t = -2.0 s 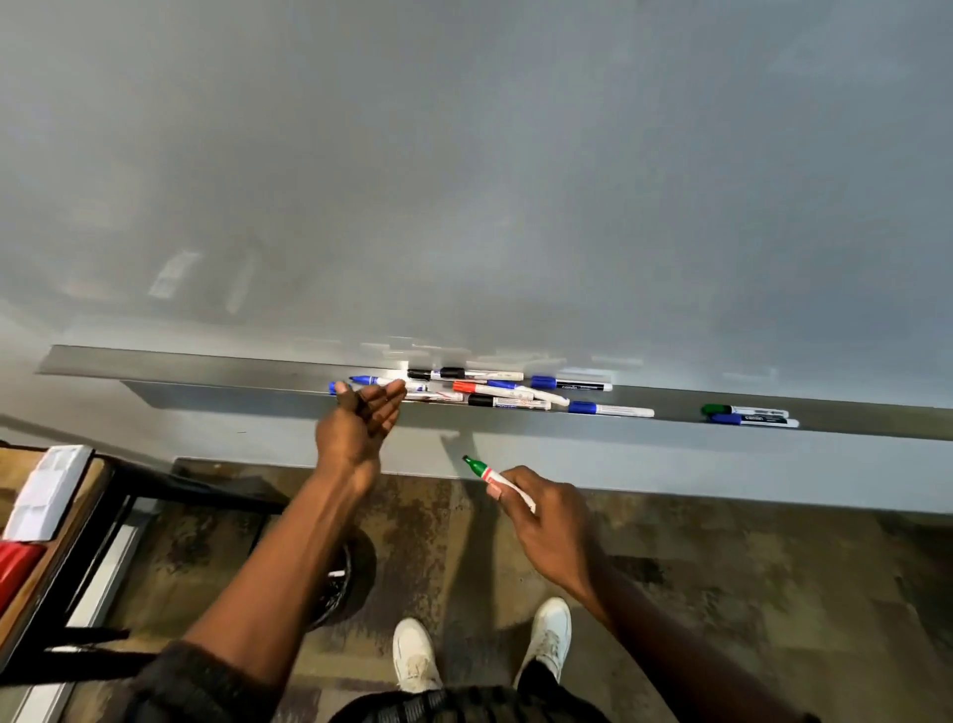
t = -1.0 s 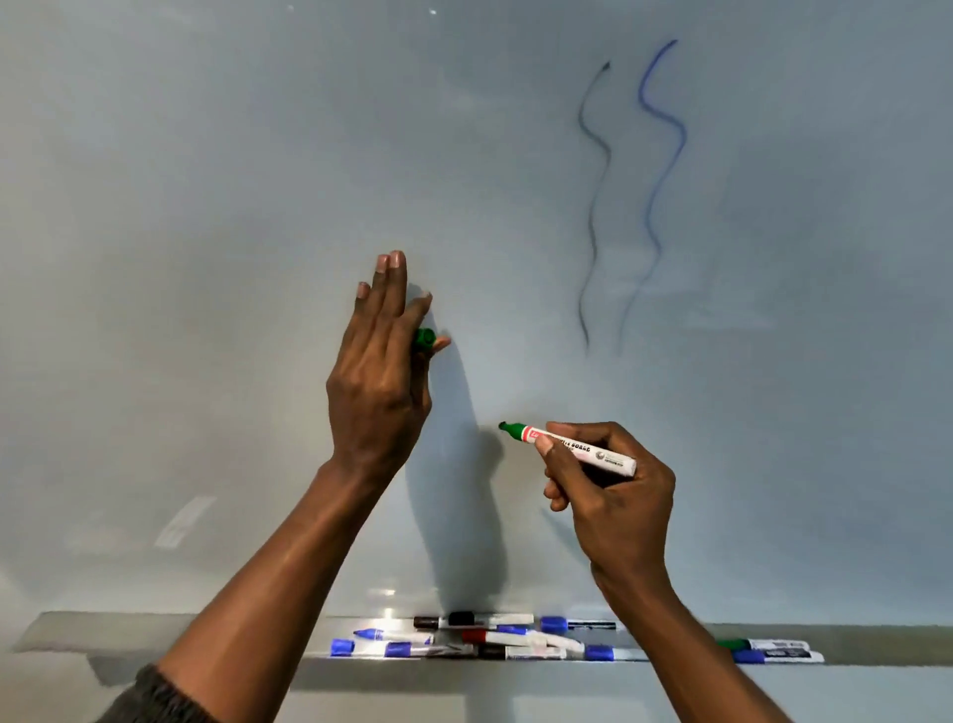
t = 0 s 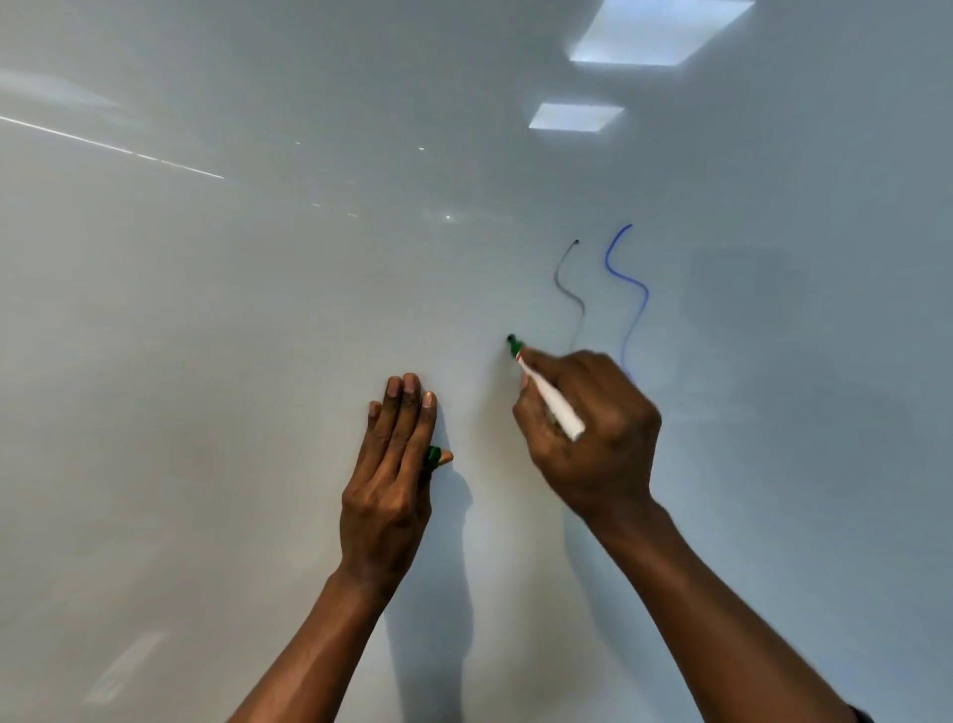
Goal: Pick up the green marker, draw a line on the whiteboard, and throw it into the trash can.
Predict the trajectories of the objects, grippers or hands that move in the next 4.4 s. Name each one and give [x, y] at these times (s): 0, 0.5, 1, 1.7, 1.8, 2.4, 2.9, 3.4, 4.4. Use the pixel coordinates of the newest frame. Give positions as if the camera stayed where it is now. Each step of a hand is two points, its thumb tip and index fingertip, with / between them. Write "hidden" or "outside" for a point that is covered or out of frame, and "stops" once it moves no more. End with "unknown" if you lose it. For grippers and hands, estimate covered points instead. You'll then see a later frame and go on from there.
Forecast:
green marker with white barrel: [546, 389] [551, 556] [544, 713] outside outside outside outside outside outside
left hand: [430, 440]/[416, 398] [433, 450]/[415, 405] [388, 651]/[445, 648] [419, 722]/[481, 722] outside outside outside outside outside
right hand: [550, 372]/[545, 350] [547, 542]/[538, 521] [533, 704]/[531, 674] outside outside outside outside outside outside

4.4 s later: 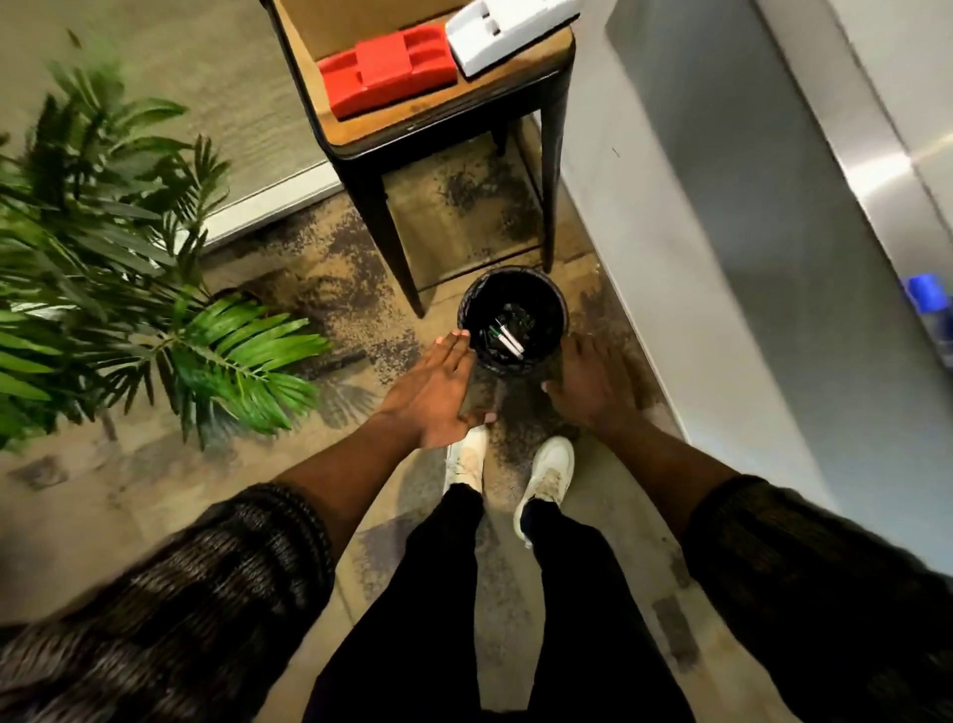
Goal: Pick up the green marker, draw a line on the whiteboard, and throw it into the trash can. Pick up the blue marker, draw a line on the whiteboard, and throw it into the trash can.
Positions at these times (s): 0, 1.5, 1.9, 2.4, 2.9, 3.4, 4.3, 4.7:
left hand: [497, 411]/[471, 340] outside outside outside outside outside outside outside
right hand: [547, 386]/[569, 342] outside outside outside outside outside outside outside

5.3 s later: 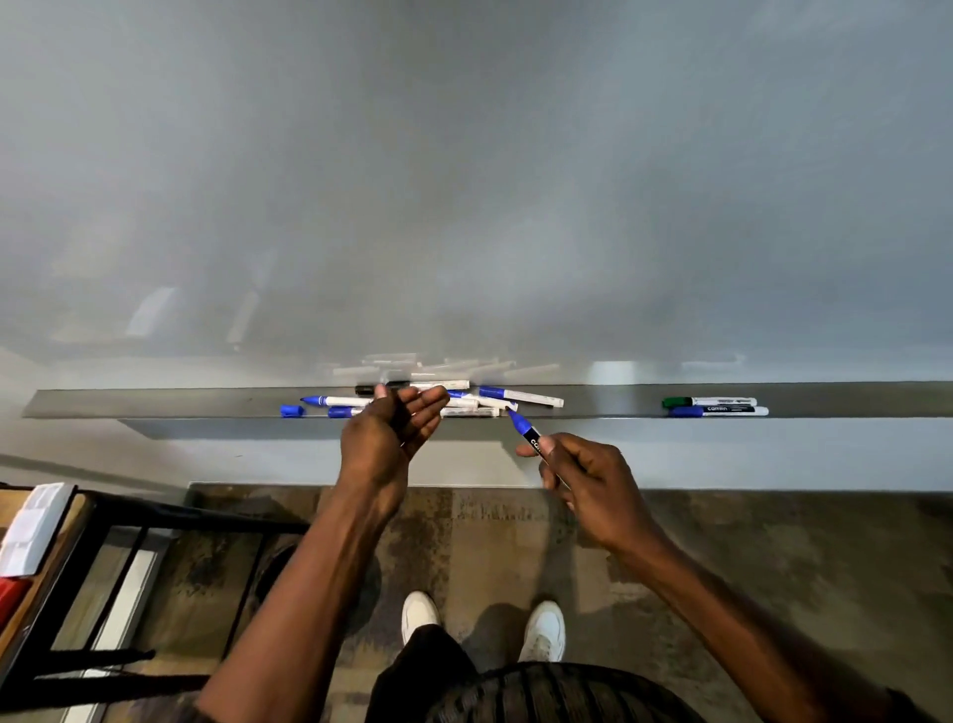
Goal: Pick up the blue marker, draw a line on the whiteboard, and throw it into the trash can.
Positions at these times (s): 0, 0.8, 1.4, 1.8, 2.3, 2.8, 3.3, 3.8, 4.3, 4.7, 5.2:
blue marker with white and black barrel: [539, 444] [688, 178] hidden outside [616, 177] [533, 328] [484, 371] [457, 420] [381, 477] [360, 559] [372, 608]
left hand: [386, 386]/[421, 392] [494, 143]/[483, 135] [488, 181]/[484, 148] [486, 197]/[484, 158] [482, 168]/[474, 116] [371, 282]/[431, 279] [363, 320]/[425, 318] [353, 393]/[411, 396] [248, 499]/[304, 496] [174, 616]/[223, 621] [199, 719]/[167, 721]
right hand: [545, 439]/[528, 458] [696, 113]/[710, 75] unknown

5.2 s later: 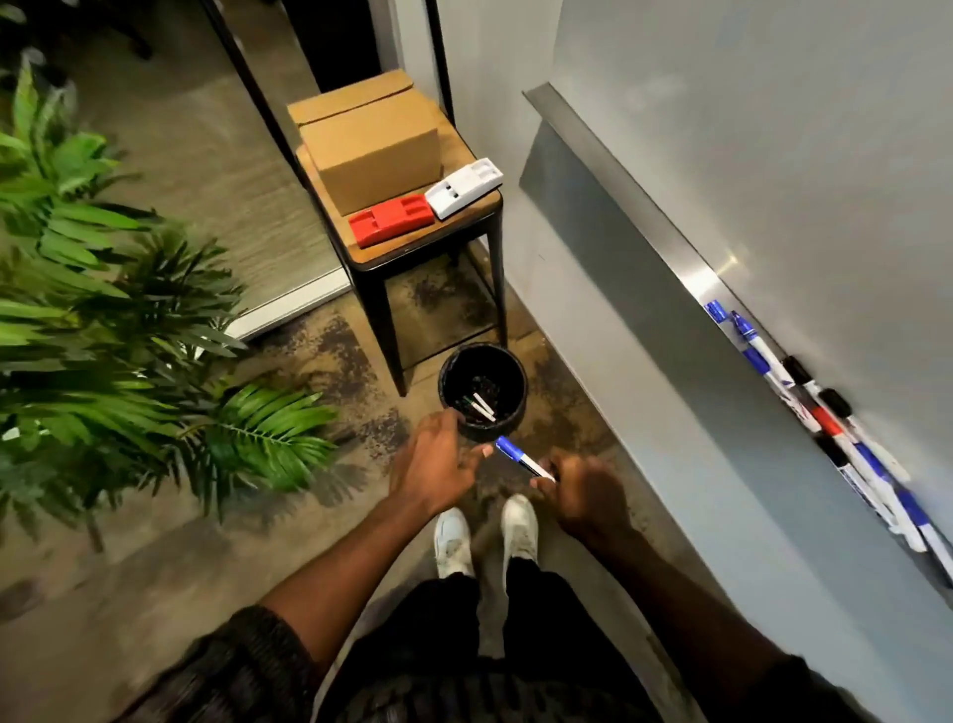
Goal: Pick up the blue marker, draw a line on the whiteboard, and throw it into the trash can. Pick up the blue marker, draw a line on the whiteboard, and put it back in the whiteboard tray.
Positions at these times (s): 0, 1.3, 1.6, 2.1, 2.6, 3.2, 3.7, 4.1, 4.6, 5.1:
blue marker with white and black barrel: [526, 461] [485, 391] stops
blue marker with white and black barrel: [926, 529] [926, 529] [926, 529] [926, 529] [926, 529] [929, 535] outside [933, 563] [897, 528] [899, 520]
left hand: [487, 446]/[461, 417] [504, 449]/[475, 374] [543, 462]/[530, 378] [672, 518]/[698, 427] [828, 552]/[885, 478] [816, 563]/[888, 498] [843, 564]/[901, 498] outside [942, 467]/[930, 496] [931, 473]/[939, 505]
right hand: [535, 474]/[546, 472] [529, 434]/[555, 401] [562, 451]/[600, 422] [712, 504]/[778, 492] [895, 589]/outside [943, 599]/outside outside [936, 598]/[945, 590] [904, 562]/[892, 535] [934, 515]/[888, 518]

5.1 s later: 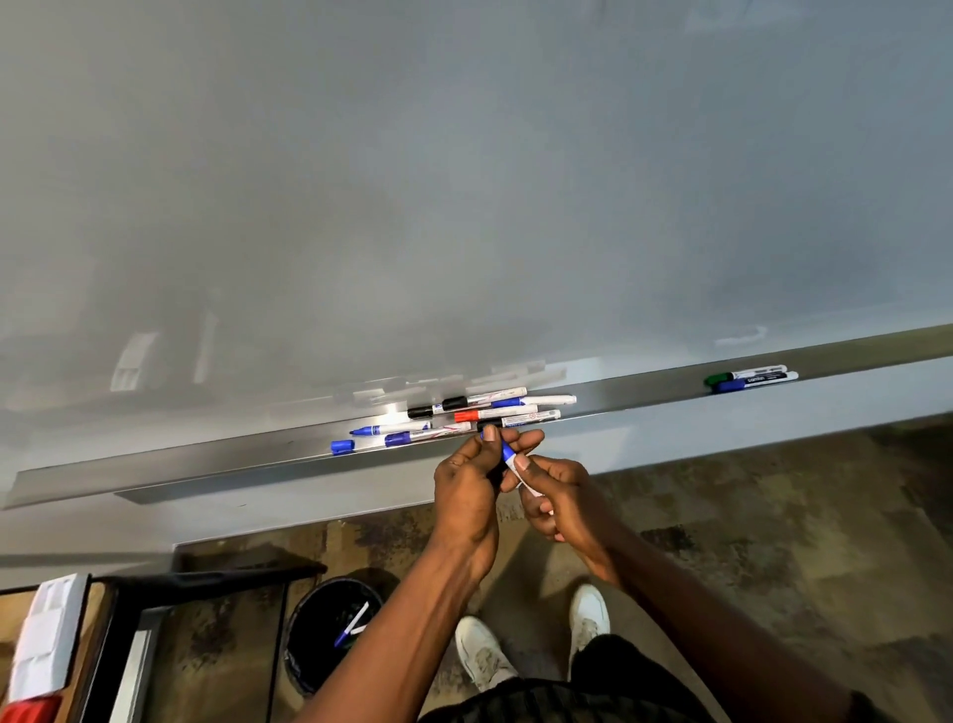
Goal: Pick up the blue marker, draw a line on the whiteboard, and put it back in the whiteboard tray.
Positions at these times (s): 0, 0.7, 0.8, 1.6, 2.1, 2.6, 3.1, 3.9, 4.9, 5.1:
blue marker with white and black barrel: [520, 471] [551, 437] [559, 439] [662, 343] [795, 8] hidden outside [686, 221] [754, 360] [753, 373]
left hand: [492, 435]/[518, 438] [512, 410]/[540, 412] [518, 414]/[545, 415] [475, 336]/[465, 299] outside outside outside [443, 149]/[472, 136] [678, 309]/[704, 324] [705, 337]/[723, 354]
right hand: [518, 455]/[510, 489] [547, 430]/[547, 454] [550, 433]/[549, 447] [651, 348]/[660, 329] [735, 4]/outside unknown

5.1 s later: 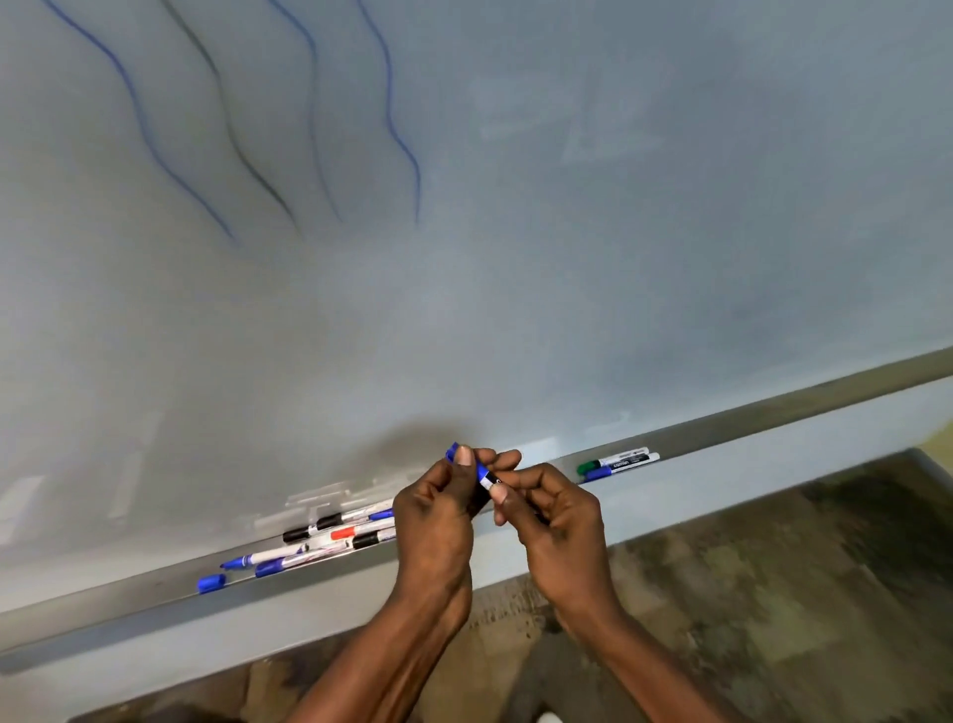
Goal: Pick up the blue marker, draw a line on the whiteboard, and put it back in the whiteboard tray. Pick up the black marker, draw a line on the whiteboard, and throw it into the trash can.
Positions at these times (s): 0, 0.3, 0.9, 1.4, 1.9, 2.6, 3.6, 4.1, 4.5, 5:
blue marker with white and black barrel: [496, 486] [523, 505] [600, 452] [602, 454] [604, 456] [606, 452] stops
left hand: [471, 453]/[496, 464] [505, 469]/[529, 480] [555, 558]/[521, 489] [550, 589]/[510, 497] [550, 596]/[507, 496] [548, 592]/[503, 495] [524, 579]/[493, 502] [398, 599]/[336, 539] [403, 612]/[338, 547] [392, 622]/[339, 549]
right hand: [500, 489]/[498, 488] [525, 502]/[514, 503] [609, 457]/[609, 450] [619, 452]/[610, 446] [632, 468]/[616, 447] [626, 472]/[620, 447] [548, 509]/[548, 481] [435, 527]/[431, 508] [385, 518]/[367, 504] [356, 504]/[359, 503]

